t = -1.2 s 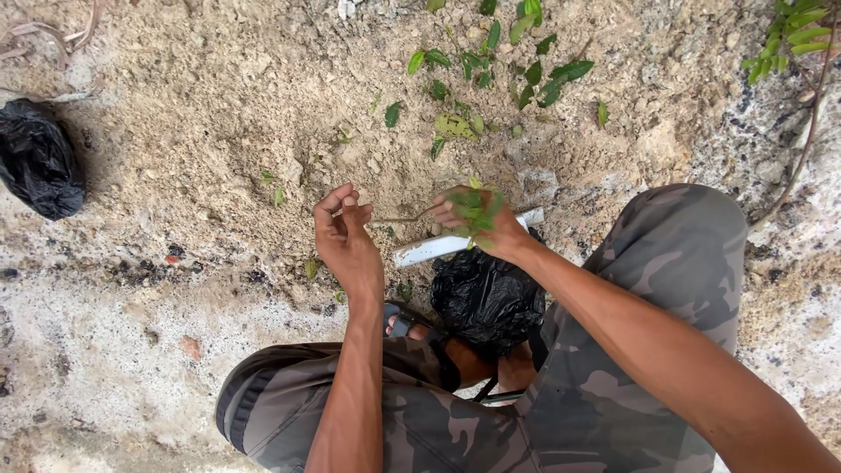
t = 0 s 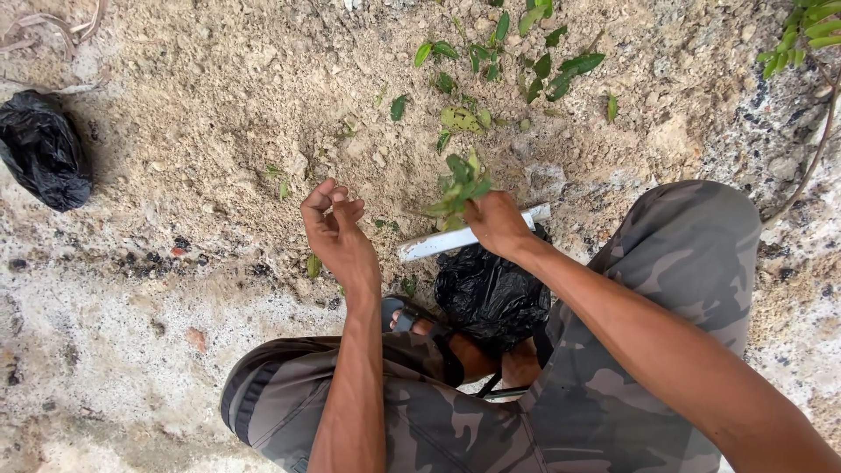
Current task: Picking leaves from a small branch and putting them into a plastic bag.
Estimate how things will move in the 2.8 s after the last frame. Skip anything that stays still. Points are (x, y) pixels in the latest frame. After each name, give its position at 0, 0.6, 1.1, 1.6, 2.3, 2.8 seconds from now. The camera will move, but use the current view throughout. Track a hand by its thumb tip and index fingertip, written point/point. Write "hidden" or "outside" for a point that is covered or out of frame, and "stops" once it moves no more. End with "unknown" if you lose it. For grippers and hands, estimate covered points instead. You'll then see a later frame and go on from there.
small leafy branch: (460, 189) (469, 172) (470, 171) (471, 162) (490, 133) (481, 139)
left hand: (337, 201)/(332, 183) (335, 200)/(329, 183) (426, 241)/(421, 228) (440, 271)/(441, 251) (442, 271)/(445, 247) (451, 259)/(440, 260)
right hand: (470, 212)/(478, 235) (479, 193)/(477, 210) (478, 199)/(483, 215) (482, 204)/(487, 212) (479, 174)/(474, 183) (470, 189)/(469, 194)

